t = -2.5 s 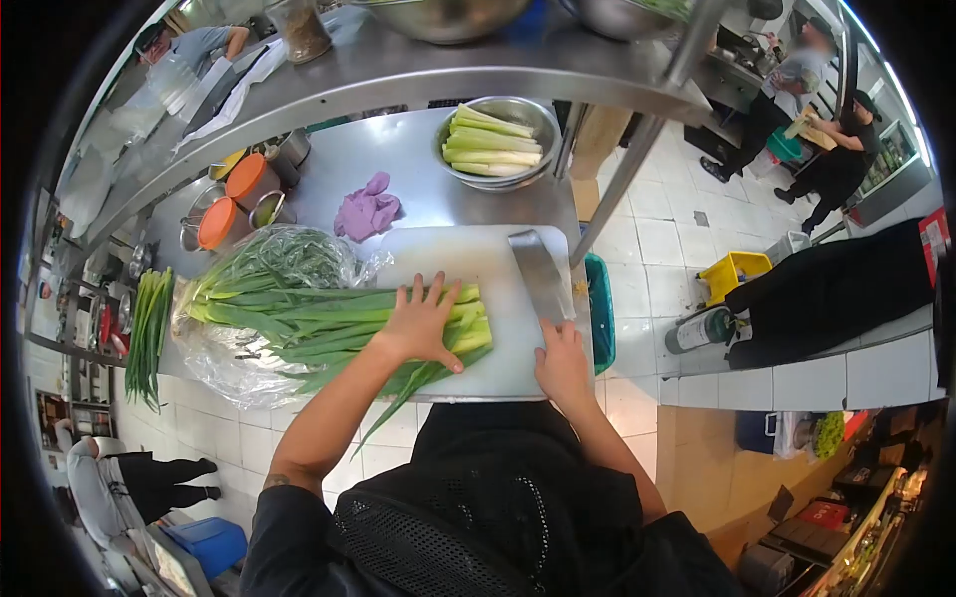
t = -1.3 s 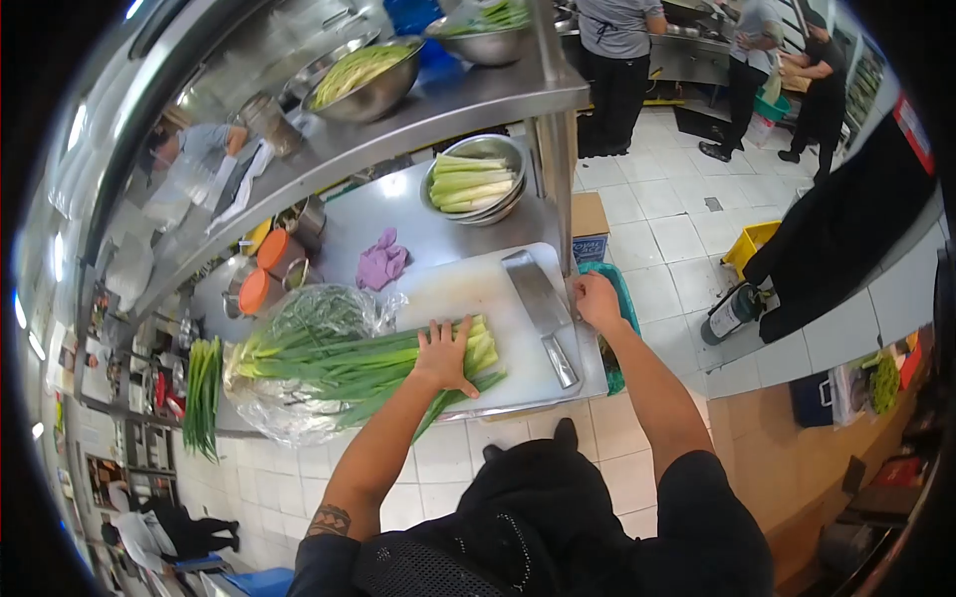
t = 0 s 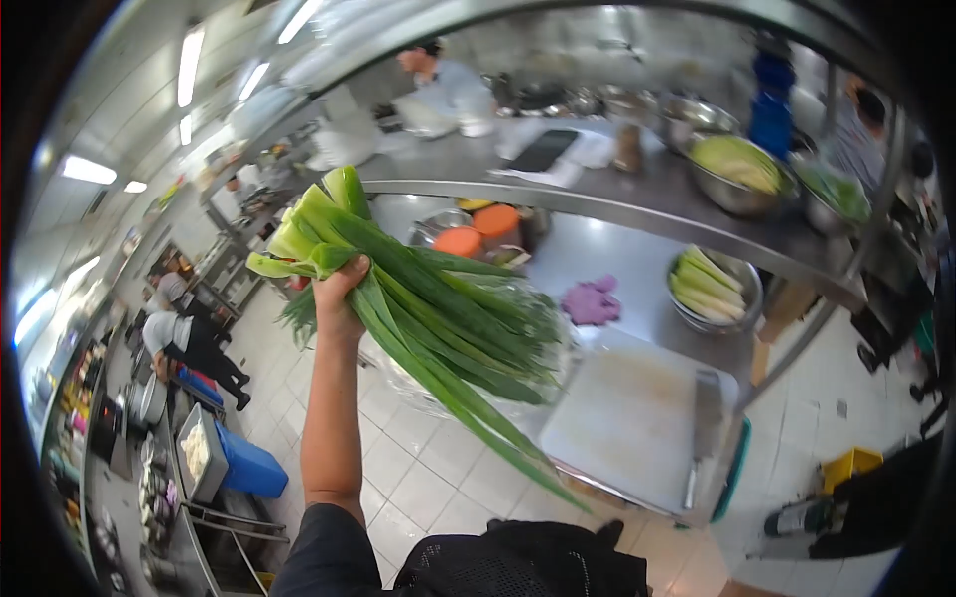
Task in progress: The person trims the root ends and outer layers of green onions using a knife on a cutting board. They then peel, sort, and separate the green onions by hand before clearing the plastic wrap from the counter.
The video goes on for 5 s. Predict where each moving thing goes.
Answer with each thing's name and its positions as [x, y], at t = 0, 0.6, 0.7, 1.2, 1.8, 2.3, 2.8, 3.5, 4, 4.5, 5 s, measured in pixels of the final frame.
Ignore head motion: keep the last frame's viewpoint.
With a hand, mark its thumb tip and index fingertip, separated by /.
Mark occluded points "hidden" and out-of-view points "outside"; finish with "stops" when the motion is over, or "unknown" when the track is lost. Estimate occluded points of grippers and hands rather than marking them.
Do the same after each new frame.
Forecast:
bunch of cut green onion tops: [411, 298] [238, 388] [241, 394] [244, 335] [345, 298] stops
bunch of whole green onions: hidden hidden hidden hidden hidden hidden hidden hidden [381, 281] [292, 228] [211, 314]
left hand: [363, 265]/[359, 232] [193, 366]/[195, 354] [194, 368]/[193, 358] [245, 298]/[244, 294] [369, 288]/[368, 259] [353, 288]/[360, 278] [357, 295]/[356, 287] [346, 285]/[356, 274] [348, 291]/[351, 278] [294, 280]/[294, 270] [191, 308]/[204, 292]
right hand: [622, 579]/[623, 577] [538, 514]/[540, 513] [528, 506]/[531, 506] [357, 393]/[367, 389] [356, 353]/[366, 354] [393, 327]/[397, 324] [376, 294]/[374, 270] [381, 293]/[383, 280] [379, 273]/[380, 266] [287, 238]/[289, 230] [199, 318]/[201, 320]

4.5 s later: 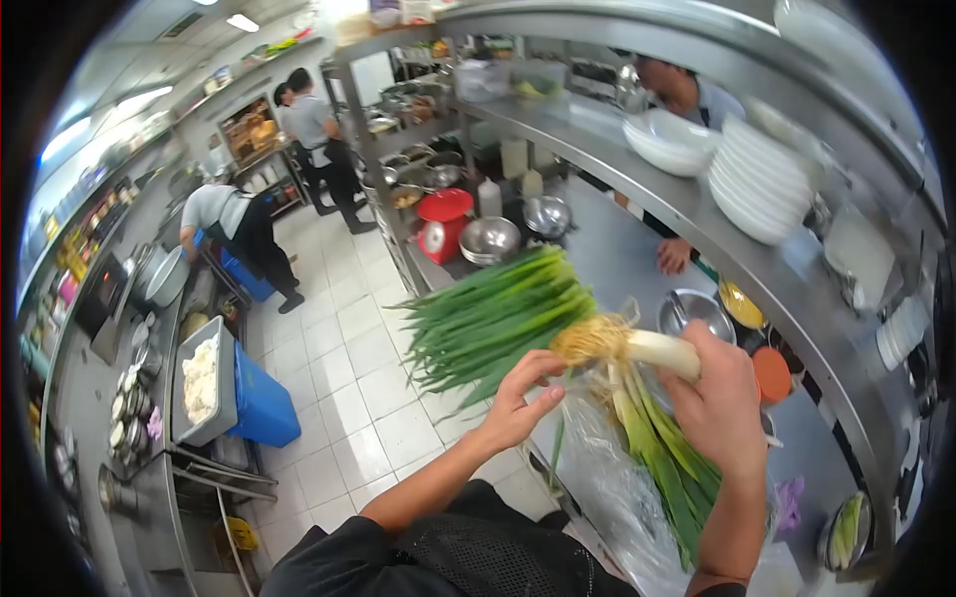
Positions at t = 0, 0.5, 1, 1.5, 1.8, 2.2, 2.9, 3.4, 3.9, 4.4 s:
bunch of whole green onions: [702, 373] [314, 432] [267, 445] [388, 427] [387, 409] [312, 391] [385, 448] [551, 442] [558, 440] [510, 438]
thick green onion with roots: hidden hidden [650, 455] [664, 456] [672, 463] [421, 408] [386, 458] [554, 447] [563, 442] [513, 443]
long slender green onion: hidden hidden hidden hidden hidden hidden hidden [675, 439] [682, 465] [671, 498]
left hand: [554, 391]/[557, 364] [248, 391]/[292, 331] [253, 416]/[257, 415] [387, 415]/[389, 385] [374, 373]/[396, 356] [262, 366]/[322, 309] [398, 424]/[389, 391] [587, 440]/[595, 413] [586, 424]/[588, 402] [519, 421]/[520, 395]
right hand: [662, 370]/[682, 358] [268, 409]/[272, 398] [637, 454]/[656, 441] [665, 462]/[669, 449] [690, 487]/[691, 476] [462, 453]/[449, 438] [609, 448]/[613, 446] [647, 418]/[658, 397] [666, 455]/[662, 433] [648, 488]/[651, 464]

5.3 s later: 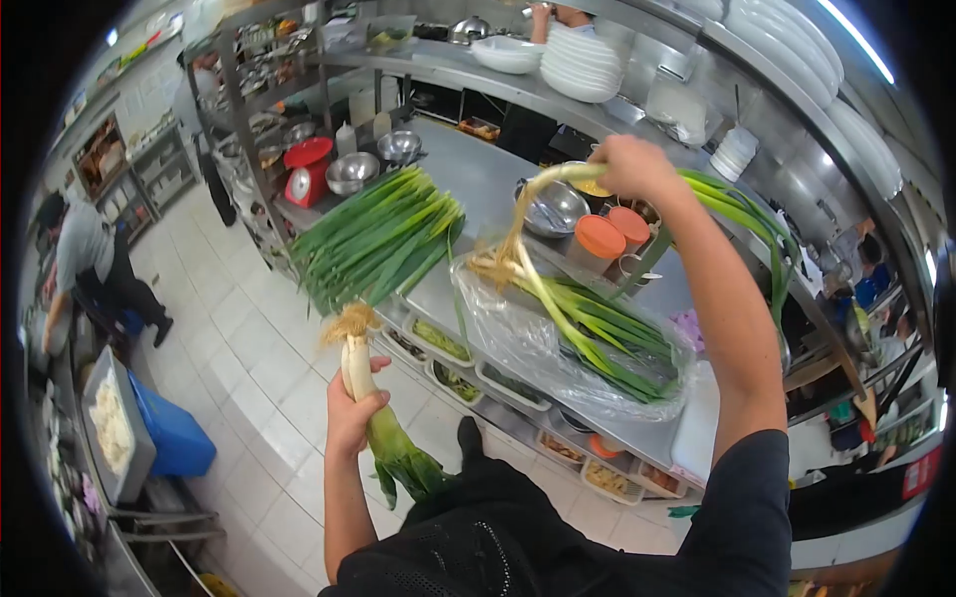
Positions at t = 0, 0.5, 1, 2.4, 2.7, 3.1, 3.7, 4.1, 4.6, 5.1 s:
steel cleaver: hidden hidden hidden [778, 451] [788, 494] [801, 492] [799, 474] [734, 479] [749, 488] [792, 482]
bunch of whole green onions: [378, 422] [389, 449] [465, 381] [756, 445] [780, 434] [752, 436] [758, 438] [763, 437] [771, 430] [764, 434]
thick green onion with roots: [384, 427] [396, 455] [473, 399] [760, 448] [777, 435] [748, 440] [755, 442] [760, 441] [769, 436] [761, 442]
long slender green onion: [657, 176] [723, 112] [680, 301] [705, 421] [738, 421] [718, 426] [722, 430] [728, 430] [740, 423] [733, 422]
left hand: [383, 397]/[376, 367] [395, 423]/[391, 387] [472, 365]/[473, 309] [788, 453]/[796, 432] [798, 467]/[800, 455] [770, 466]/[774, 453] stops
right hand: [607, 184]/[596, 174] [663, 106]/[652, 87] [684, 369]/[692, 294] [753, 482]/[761, 470] [763, 508]/[768, 503] [774, 520]/[771, 521] [786, 503]/[785, 502] [726, 486]/[724, 486] [736, 506]/[732, 508] [777, 504]/[771, 508]

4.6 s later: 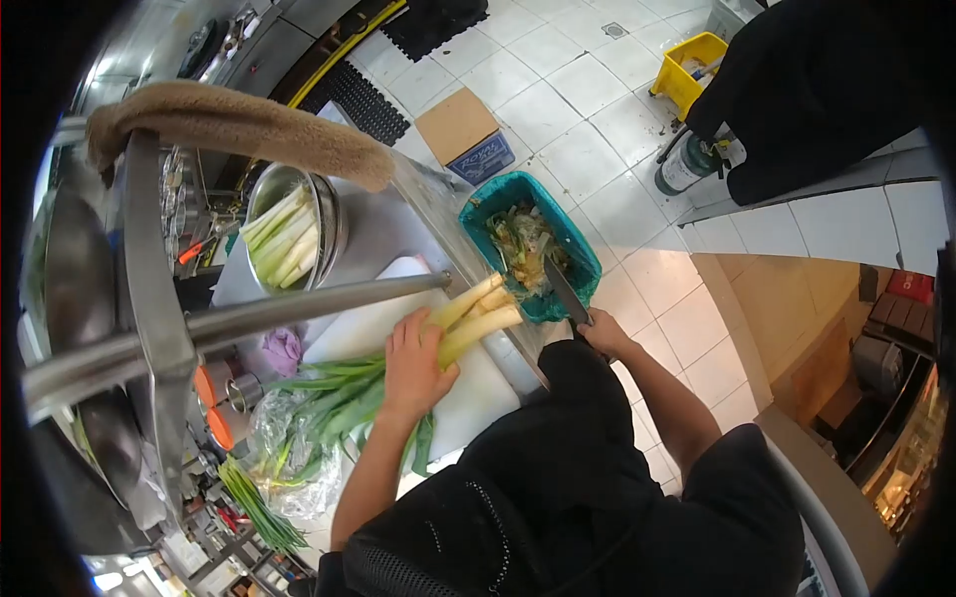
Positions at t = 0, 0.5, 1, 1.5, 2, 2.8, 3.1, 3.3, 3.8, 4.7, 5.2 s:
steel cleaver: [565, 291] [569, 306] [543, 356] [565, 314] [565, 320] [569, 400] [519, 424] [503, 425] [500, 424] [514, 415] hidden
thick green onion with roots: [391, 379] [403, 370] [400, 379] [393, 383] [394, 395] [412, 381] stops
long slender green onion: [381, 360] [385, 345] [389, 338] [389, 344] [381, 354] [394, 330] stops
left hand: [451, 365]/[436, 329] [454, 382]/[434, 359] [442, 409]/[434, 385] [439, 407]/[428, 381] [419, 409]/[409, 396] [429, 456]/[420, 446] [446, 440]/[443, 432] [445, 440]/[442, 433] [342, 494]/[332, 492] [314, 559]/[312, 561] unknown
right hand: [579, 327]/[582, 324] [592, 361]/[594, 361] [594, 405]/[599, 404] [591, 367]/[595, 372] [584, 371]/[590, 373] [582, 470]/[589, 458] [557, 486]/[551, 467] [545, 476]/[547, 458] [552, 464]/[559, 451] [559, 453]/[566, 443] unknown

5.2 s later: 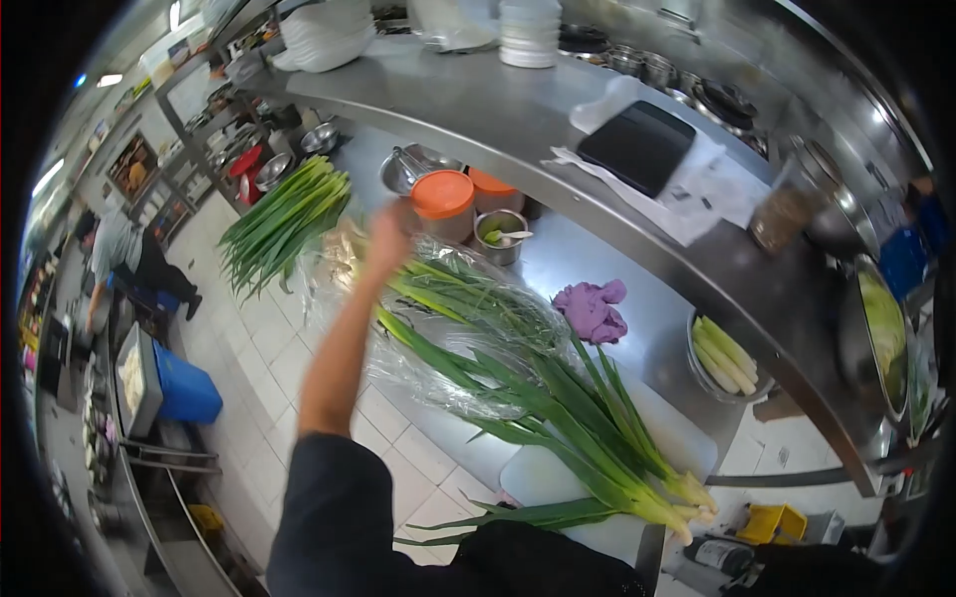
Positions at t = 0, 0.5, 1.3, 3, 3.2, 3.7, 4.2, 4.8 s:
steel cleaver: hidden hidden [658, 488] hidden [531, 388] [715, 535] [733, 576] [714, 574]
bunch of whole green onions: [586, 440] [586, 440] [586, 440] [586, 440] [586, 440] [586, 440] [586, 440] [625, 444]
thick green onion with roots: [583, 460] [583, 460] [583, 460] [583, 460] [583, 460] [583, 460] [583, 460] [682, 509]

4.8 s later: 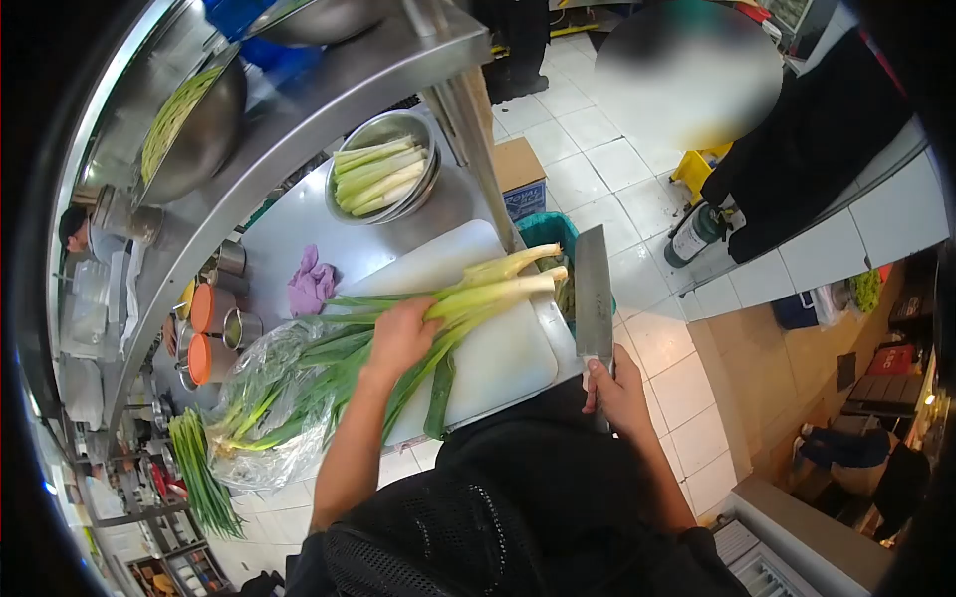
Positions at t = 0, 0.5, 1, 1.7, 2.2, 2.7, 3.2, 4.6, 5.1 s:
steel cleaver: [593, 301] [573, 306] [570, 310] [568, 309] [468, 323] [415, 342] [407, 315] [547, 355] [526, 344]
bunch of whole green onions: [418, 316] [406, 300] [411, 337] [400, 338] [401, 346] [386, 367] [378, 369] [352, 374] [352, 374]
thick green onion with roots: [426, 325] [273, 348] [273, 348] [273, 348] [278, 382] [267, 389] [253, 387] hidden hidden
long slender green onion: [426, 296] [411, 277] [408, 323] [399, 314] [386, 328] [374, 352] [370, 356] hidden hidden
left hand: [438, 325]/[432, 301] [426, 276]/[434, 278] [421, 354]/[434, 310] [441, 386]/[429, 360] [431, 370]/[419, 296] [416, 376]/[403, 333] [408, 384]/[396, 344] [370, 179]/[368, 163] [382, 335]/[356, 282]
right hand: [591, 361]/[589, 359] [574, 362]/[576, 365] [573, 363]/[574, 366] [566, 367]/[565, 369] [489, 389]/[495, 371] [433, 401]/[446, 391] [428, 365]/[439, 355] [571, 412]/[578, 409] [555, 407]/[560, 391]

